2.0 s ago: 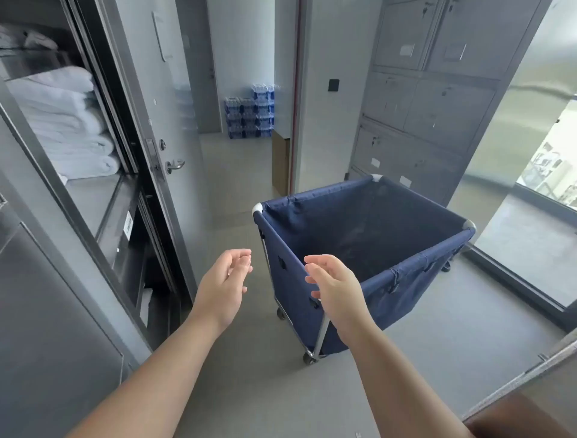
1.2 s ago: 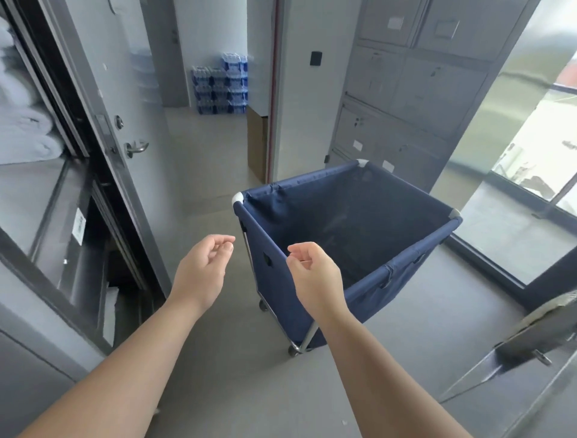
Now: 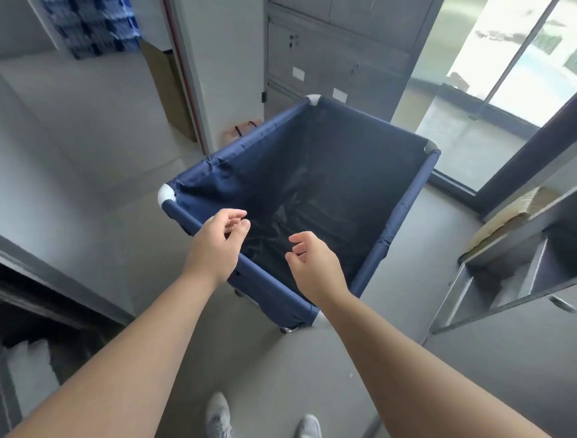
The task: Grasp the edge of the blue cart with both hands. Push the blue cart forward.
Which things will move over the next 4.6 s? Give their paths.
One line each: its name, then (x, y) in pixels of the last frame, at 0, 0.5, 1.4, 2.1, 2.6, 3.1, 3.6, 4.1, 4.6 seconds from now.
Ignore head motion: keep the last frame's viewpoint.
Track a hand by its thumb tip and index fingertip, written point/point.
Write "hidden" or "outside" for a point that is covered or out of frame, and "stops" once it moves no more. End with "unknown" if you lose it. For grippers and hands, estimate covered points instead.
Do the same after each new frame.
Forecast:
blue fabric laundry cart: (302, 206) (302, 206) (306, 207) (306, 206) (304, 206) (292, 204) (279, 192) (271, 186) (251, 181)
left hand: (244, 220)/(246, 214) (223, 217)/(225, 208) (219, 243)/(227, 223) (213, 242)/(215, 238) (217, 251)/(216, 247) (224, 262)/(225, 260) (242, 253)/(238, 252) (251, 240)/(246, 238) (259, 230)/(253, 229)
right hand: (292, 252)/(291, 239) (257, 247)/(266, 230) (261, 274)/(279, 253) (281, 294)/(274, 285) (296, 295)/(286, 286) (313, 284)/(303, 280) (302, 256)/(297, 251) (306, 237)/(298, 232) (311, 221)/(300, 217)

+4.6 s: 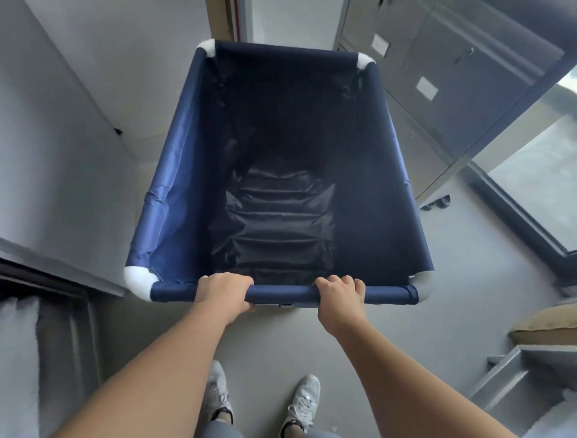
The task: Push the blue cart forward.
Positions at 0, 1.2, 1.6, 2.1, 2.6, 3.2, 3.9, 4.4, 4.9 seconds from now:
blue fabric laundry cart: (282, 179) (271, 152) (263, 141) (254, 126) (241, 109) (219, 80) (204, 50) (185, 32) (173, 16)
left hand: (254, 297)/(247, 293) (262, 260)/(261, 250) (264, 245)/(261, 235) (258, 224)/(253, 217) (246, 199)/(243, 193) (232, 169)/(228, 162) (210, 129)/(207, 124) (198, 107)/(195, 102) (184, 87)/(181, 82)
right hand: (331, 303)/(317, 287) (340, 241)/(321, 228) (335, 224)/(316, 211) (325, 205)/(307, 191) (310, 179)/(294, 169) (290, 147)/(275, 140) (268, 113)/(252, 106) (251, 92)/(237, 86) (236, 72)/(223, 67)

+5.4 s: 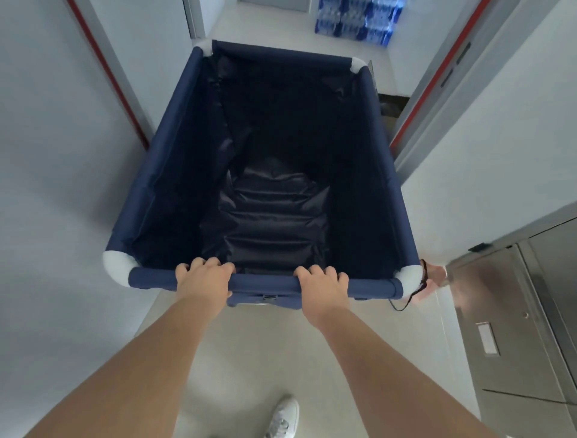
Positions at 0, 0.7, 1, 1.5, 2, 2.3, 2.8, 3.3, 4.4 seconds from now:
blue fabric laundry cart: (271, 178) (268, 121) (272, 104) (285, 75) (289, 53) (291, 39) (299, 22) (309, 8) outside
left hand: (230, 284)/(231, 271) (240, 211)/(242, 199) (242, 187)/(245, 176) (250, 146)/(253, 139) (257, 117)/(259, 112) (261, 100)/(263, 95) (269, 78)/(270, 73) (277, 59)/(278, 55) (294, 24)/(295, 21)
right hand: (315, 296)/(299, 274) (314, 220)/(300, 203) (312, 196)/(299, 180) (310, 158)/(300, 144) (313, 129)/(304, 118) (315, 111)/(305, 101) (316, 88)/(309, 78) (319, 66)/(314, 58) (325, 36)/(324, 28)

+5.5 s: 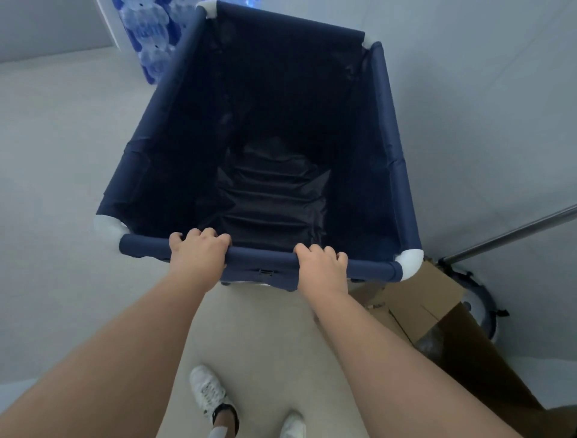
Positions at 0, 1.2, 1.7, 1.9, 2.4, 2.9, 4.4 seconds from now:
blue fabric laundry cart: (271, 152) (285, 62) (278, 41) (275, 36) (279, 28) (278, 16) (292, 5)
left hand: (222, 257)/(224, 243) (254, 157)/(257, 144) (252, 134)/(259, 121) (254, 125)/(259, 114) (257, 114)/(259, 104) (257, 100)/(260, 93) (288, 82)/(292, 81)
right hand: (310, 275)/(298, 255) (329, 157)/(318, 148) (325, 132)/(316, 128) (325, 124)/(317, 122) (320, 112)/(316, 111) (318, 99)/(318, 94) (342, 74)/(341, 72)

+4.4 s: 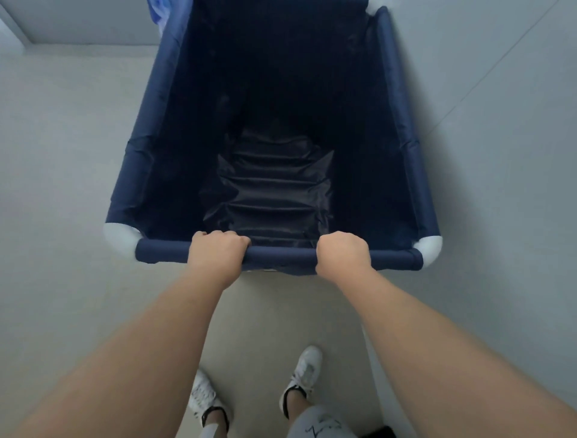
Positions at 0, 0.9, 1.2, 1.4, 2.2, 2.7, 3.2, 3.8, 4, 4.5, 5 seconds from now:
blue fabric laundry cart: (277, 136) (282, 126) (283, 131) (285, 134) (303, 141) (300, 140) (303, 150) (321, 152) (318, 151) (318, 143) (317, 117)
left hand: (230, 256)/(242, 251) (232, 240)/(244, 237) (233, 246)/(246, 242) (233, 252)/(247, 249) (273, 264)/(283, 250) (268, 267)/(278, 262) (279, 276)/(284, 271) (299, 288)/(309, 283) (299, 287)/(308, 278) (298, 280)/(307, 274) (292, 246)/(302, 240)
right hand: (328, 259)/(326, 256) (330, 249)/(327, 246) (332, 253)/(328, 250) (332, 256)/(330, 254) (360, 261)/(354, 257) (356, 262)/(354, 259) (369, 271)/(367, 268) (388, 277)/(387, 275) (389, 275)/(384, 272) (383, 275)/(372, 266) (375, 249)/(364, 239)

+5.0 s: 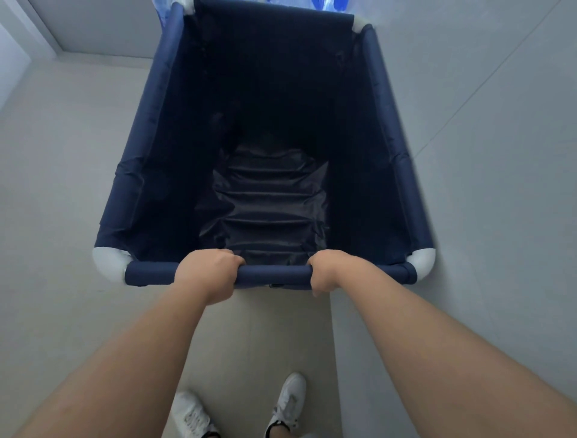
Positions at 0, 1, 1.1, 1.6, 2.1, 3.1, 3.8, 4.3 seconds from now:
blue fabric laundry cart: (267, 146) (252, 144) (254, 142) (254, 146) (253, 157) (254, 138) (266, 141) (249, 137)
left hand: (227, 277)/(241, 271) (263, 268)/(245, 259) (263, 268)/(245, 260) (264, 269)/(247, 260) (264, 268)/(248, 255) (264, 263)/(245, 256) (265, 261)/(238, 246) (218, 177)/(226, 177)
right hand: (315, 291)/(310, 277) (309, 270)/(307, 261) (309, 271)/(303, 261) (312, 274)/(305, 266) (309, 279)/(305, 266) (319, 266)/(307, 263) (316, 263)/(309, 259) (273, 259)/(277, 233)

